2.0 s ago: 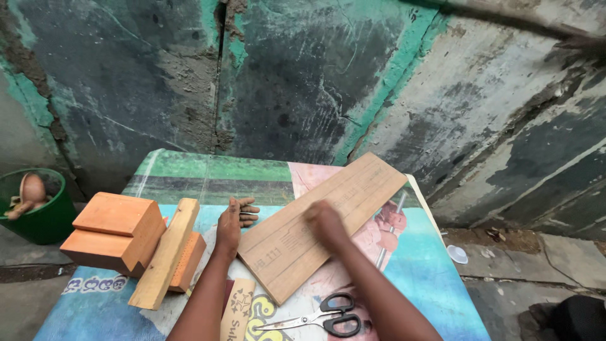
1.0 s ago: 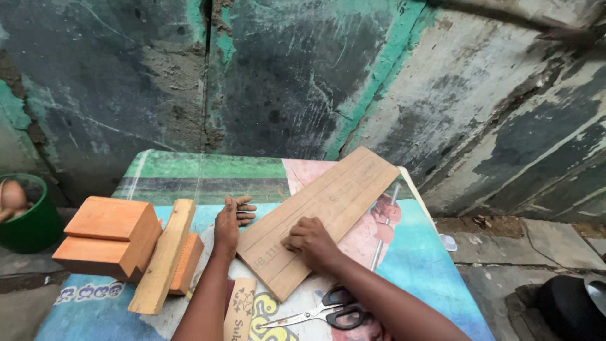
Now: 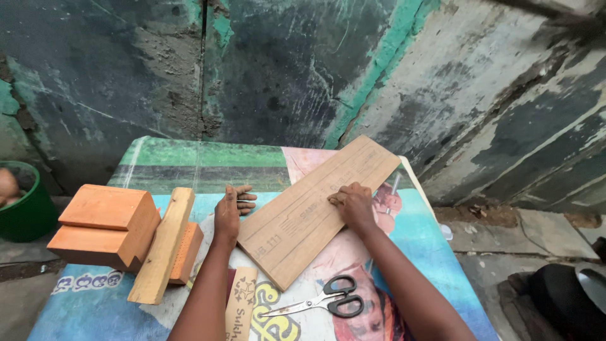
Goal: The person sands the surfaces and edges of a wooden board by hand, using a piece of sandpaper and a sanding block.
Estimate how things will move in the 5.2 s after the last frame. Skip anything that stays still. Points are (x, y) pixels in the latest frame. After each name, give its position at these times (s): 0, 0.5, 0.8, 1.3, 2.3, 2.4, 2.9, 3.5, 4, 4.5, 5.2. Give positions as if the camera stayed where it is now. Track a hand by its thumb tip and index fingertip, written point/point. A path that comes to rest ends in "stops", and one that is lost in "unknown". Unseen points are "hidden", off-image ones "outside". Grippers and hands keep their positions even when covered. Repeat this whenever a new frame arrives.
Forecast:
small folded piece of sandpaper: (333, 200) (307, 222) (328, 195) (299, 224) (331, 198) (314, 213) (279, 241) (299, 203) (278, 209) (289, 201) (350, 162)
right hand: (332, 205)/(327, 204) (309, 221)/(312, 223) (327, 203)/(327, 202) (308, 230)/(309, 230) (330, 203)/(326, 202) (319, 216)/(317, 217) (297, 234)/(300, 235) (310, 196)/(305, 200) (295, 203)/(291, 204) (302, 199)/(299, 201) (352, 163)/(346, 163)

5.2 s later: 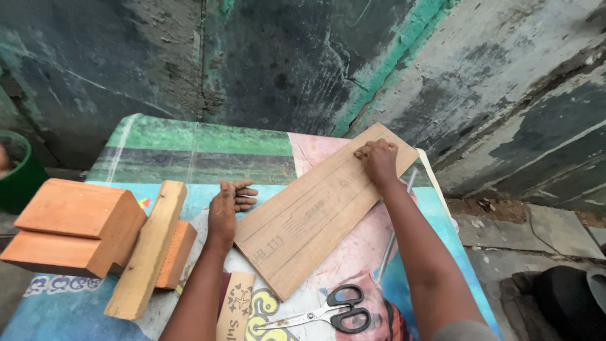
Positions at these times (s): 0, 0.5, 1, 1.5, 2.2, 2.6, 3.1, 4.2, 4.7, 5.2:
small folded piece of sandpaper: (359, 154) (364, 160) (369, 166) (374, 173) (336, 233) (355, 220) (364, 211) (375, 201) (389, 183) (388, 180)
right hand: (361, 156)/(354, 156) (366, 161)/(363, 159) (367, 169)/(364, 167) (376, 176)/(373, 176) (345, 227)/(345, 228) (367, 216)/(359, 213) (370, 219)/(363, 219) (378, 211)/(369, 206) (389, 188)/(386, 185) (389, 185)/(386, 184)

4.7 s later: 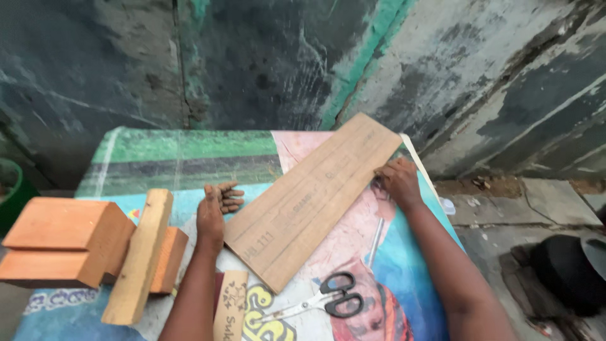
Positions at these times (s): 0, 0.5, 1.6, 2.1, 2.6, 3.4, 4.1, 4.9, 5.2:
small folded piece of sandpaper: (378, 173) (377, 170) (337, 205) (318, 206) (302, 200) (318, 177) (341, 144) (325, 151) (336, 133)
right hand: (378, 177)/(375, 175) (379, 175)/(376, 174) (342, 209)/(339, 209) (329, 201)/(328, 202) (310, 200)/(307, 202) (326, 178)/(323, 179) (346, 146)/(341, 147) (328, 155)/(324, 155) (339, 133)/(337, 134)

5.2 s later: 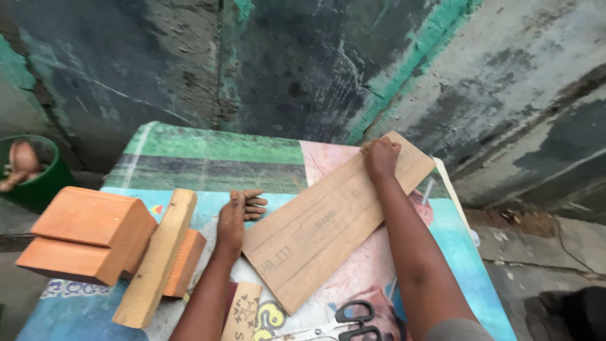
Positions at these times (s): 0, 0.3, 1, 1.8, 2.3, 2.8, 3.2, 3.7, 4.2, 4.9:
flat wooden board with printed lettering: (336, 217) (336, 218) (337, 217) (335, 218) (335, 220) (334, 220) (335, 218) (342, 221) (350, 222) (350, 222)
small folded piece of sandpaper: (365, 150) (376, 144) (370, 148) (347, 163) (340, 179) (376, 193) (385, 203) (383, 220) (344, 238) (340, 244)
left hand: (233, 191)/(260, 192) (233, 191)/(261, 192) (237, 190)/(262, 192) (237, 189)/(262, 191) (237, 190)/(261, 193) (234, 190)/(260, 192) (237, 191)/(260, 193) (250, 197)/(262, 197) (348, 257)/(342, 230) (347, 259)/(337, 233)
right hand: (367, 151)/(365, 151) (374, 145)/(376, 145) (369, 149)/(371, 148) (350, 164)/(350, 165) (346, 185)/(342, 184) (379, 203)/(376, 200) (383, 210)/(382, 212) (385, 221)/(381, 219) (356, 243)/(348, 231) (348, 255)/(345, 237)

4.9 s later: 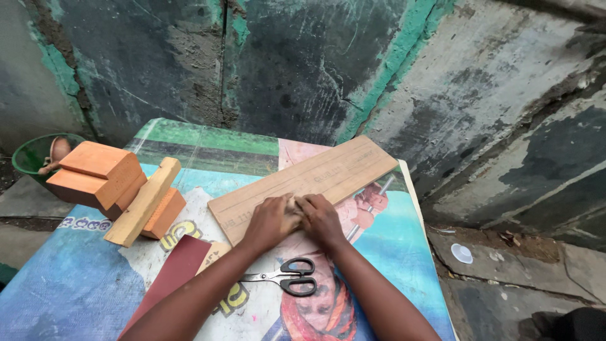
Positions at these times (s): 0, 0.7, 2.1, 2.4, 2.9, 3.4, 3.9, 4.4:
flat wooden board with printed lettering: (303, 189) (297, 182) (291, 187) (287, 198) (284, 203) (281, 202) stops
small folded piece of sandpaper: (294, 205) (333, 194) (353, 185) (359, 188) (327, 215) (353, 223) (392, 218) (402, 213)
left hand: (297, 216)/(292, 197) (273, 222)/(280, 203) (323, 169)/(307, 155) (320, 182)/(304, 166) (312, 177)/(309, 172) stops
right hand: (300, 214)/(297, 199) (332, 195)/(329, 189) (350, 182)/(351, 181) (357, 188)/(360, 183) (329, 220)/(328, 223) (358, 228)/(355, 226) (394, 221)/(392, 222) (401, 215)/(401, 217)

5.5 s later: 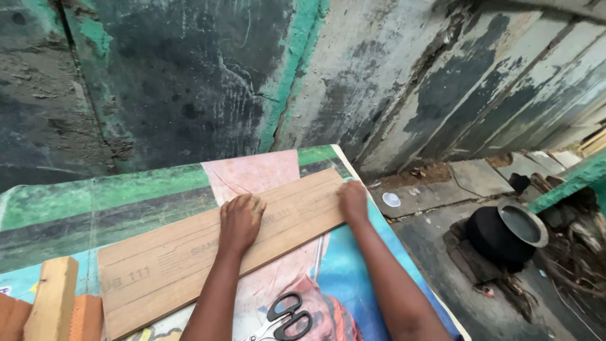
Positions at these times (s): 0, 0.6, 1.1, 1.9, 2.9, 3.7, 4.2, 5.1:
small folded piece of sandpaper: (341, 191) (308, 199) (301, 194) (332, 172) (327, 176) (284, 227) (299, 227) (308, 185)
left hand: (263, 206)/(257, 200) (262, 203)/(258, 199) (261, 201)/(257, 198) (254, 198)/(253, 192) (245, 193)/(247, 188) (242, 191)/(246, 186) (243, 192)/(246, 187) (228, 192)/(230, 182)
right hand: (341, 195)/(342, 195) (311, 202)/(310, 202) (304, 201)/(303, 197) (323, 172)/(321, 174) (325, 180)/(325, 182) (296, 234)/(295, 232) (306, 232)/(304, 232) (307, 197)/(306, 195)

